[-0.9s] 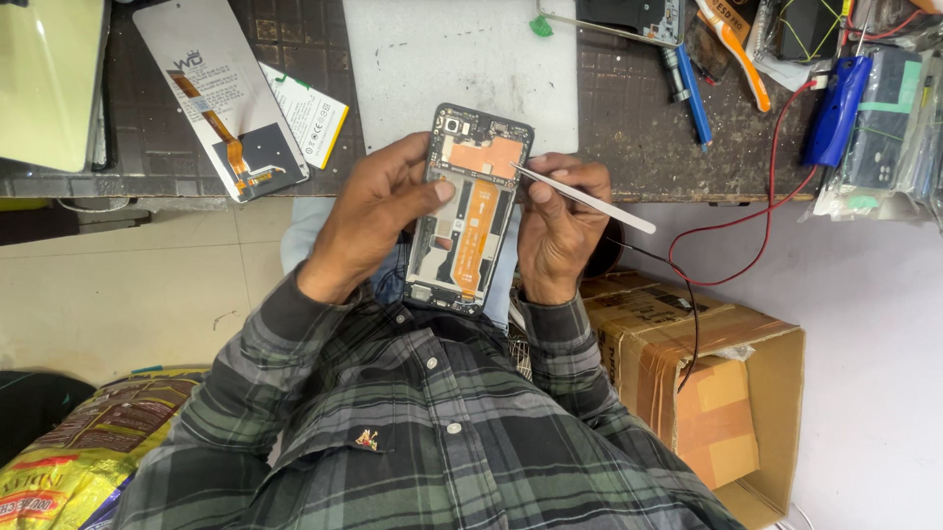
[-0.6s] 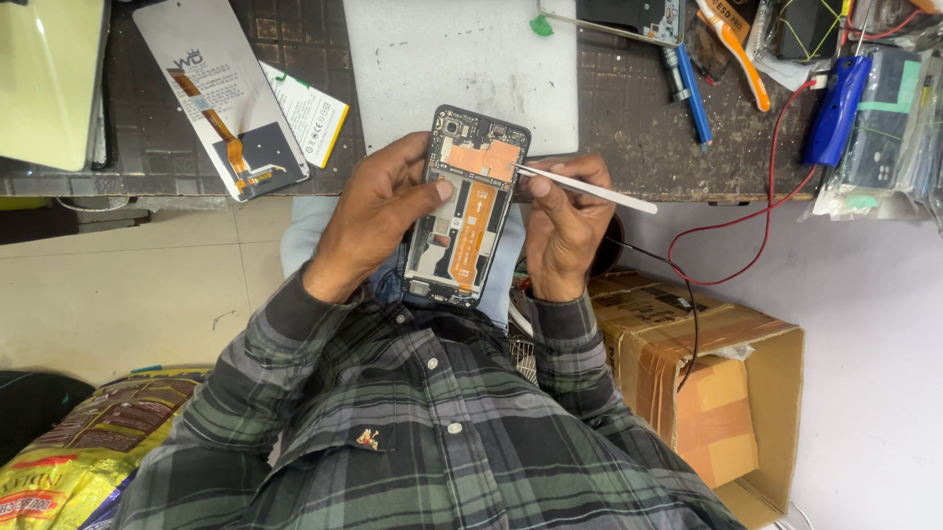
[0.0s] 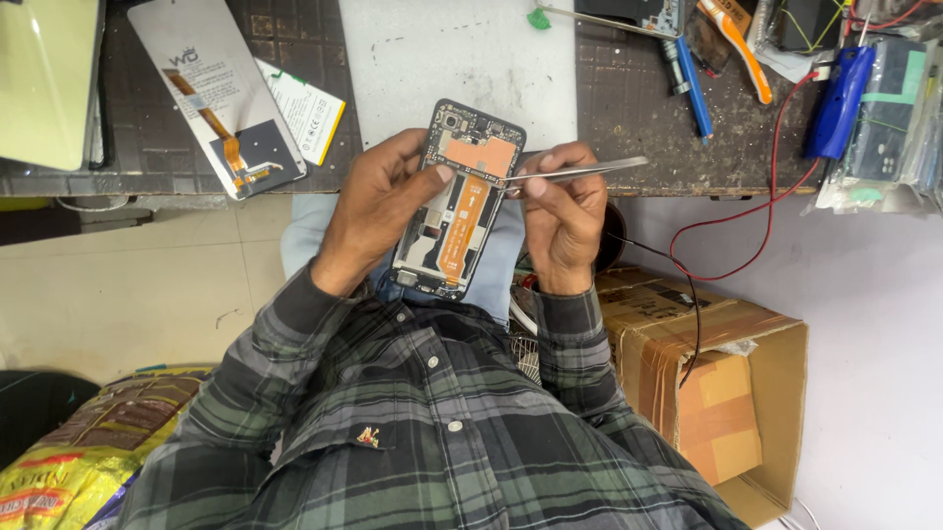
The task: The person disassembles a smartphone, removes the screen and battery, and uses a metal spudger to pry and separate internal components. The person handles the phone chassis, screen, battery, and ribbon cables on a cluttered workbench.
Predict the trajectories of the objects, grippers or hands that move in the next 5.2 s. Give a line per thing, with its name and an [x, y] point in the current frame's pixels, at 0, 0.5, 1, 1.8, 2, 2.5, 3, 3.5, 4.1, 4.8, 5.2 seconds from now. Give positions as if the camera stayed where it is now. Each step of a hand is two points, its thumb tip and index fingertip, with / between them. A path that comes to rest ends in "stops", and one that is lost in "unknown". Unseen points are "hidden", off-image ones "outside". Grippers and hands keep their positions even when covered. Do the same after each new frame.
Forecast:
opened smartphone chassis: [458, 199] [460, 195] [459, 198] [458, 199] [461, 205] [457, 215] [461, 225] [459, 229] [462, 235] [460, 243] [458, 245]
long metal tweezers: [576, 171] [537, 201] [498, 232] [622, 176] [645, 169] [642, 157] [604, 194] [595, 194] [599, 171] [597, 174] [588, 175]
left hand: [446, 168]/[459, 149] [448, 166]/[454, 149] [450, 170]/[455, 155] [452, 172]/[458, 152] [454, 180]/[462, 155] [451, 193]/[461, 166] [454, 206]/[468, 166] [453, 208]/[470, 168] [454, 214]/[475, 182] [453, 224]/[474, 199] [449, 227]/[472, 197]
right hand: [539, 178]/[555, 162] [476, 181]/[499, 148] [468, 172]/[477, 152] [594, 136]/[555, 154] [588, 135]/[574, 144] [564, 154]/[561, 142] [530, 178]/[537, 169] [519, 177]/[530, 173] [527, 176]/[540, 169] [528, 190]/[536, 185] [523, 192]/[532, 185]

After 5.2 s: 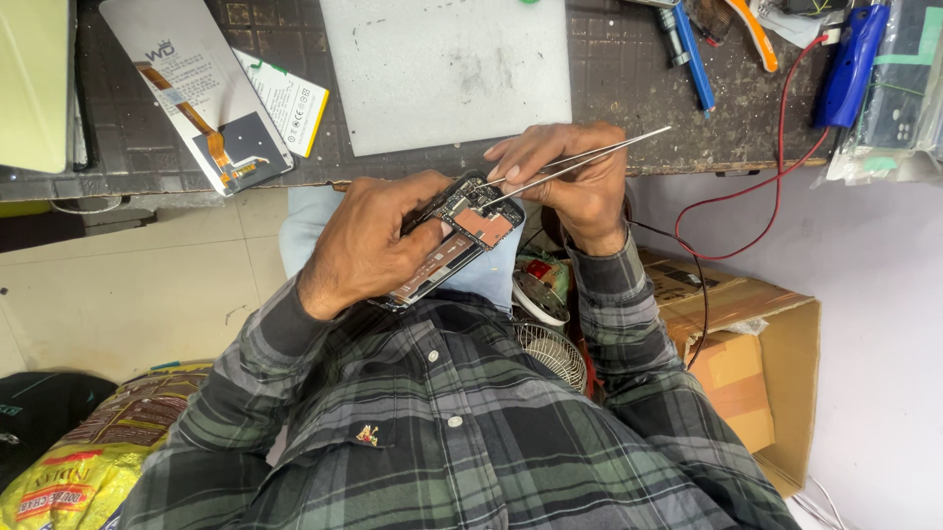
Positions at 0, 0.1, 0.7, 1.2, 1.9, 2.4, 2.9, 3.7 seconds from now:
opened smartphone chassis: [445, 241] [444, 242] [447, 244] [440, 235] [444, 238] [447, 231] [444, 240] [431, 211]
long metal tweezers: [575, 162] [571, 163] [567, 173] [565, 193] [569, 180] [572, 200] [571, 169] [589, 146]
left hand: [434, 223]/[457, 191] [436, 224]/[458, 190] [437, 225]/[457, 191] [428, 214]/[448, 186] [433, 219]/[452, 189] [436, 214]/[454, 184] [436, 225]/[447, 202] [432, 187]/[440, 158]
right hand: [509, 183]/[517, 176] [509, 186]/[517, 177] [507, 191]/[514, 185] [496, 188]/[502, 187] [501, 198]/[507, 193] [499, 188]/[508, 182] [505, 191]/[511, 188] [531, 150]/[540, 138]

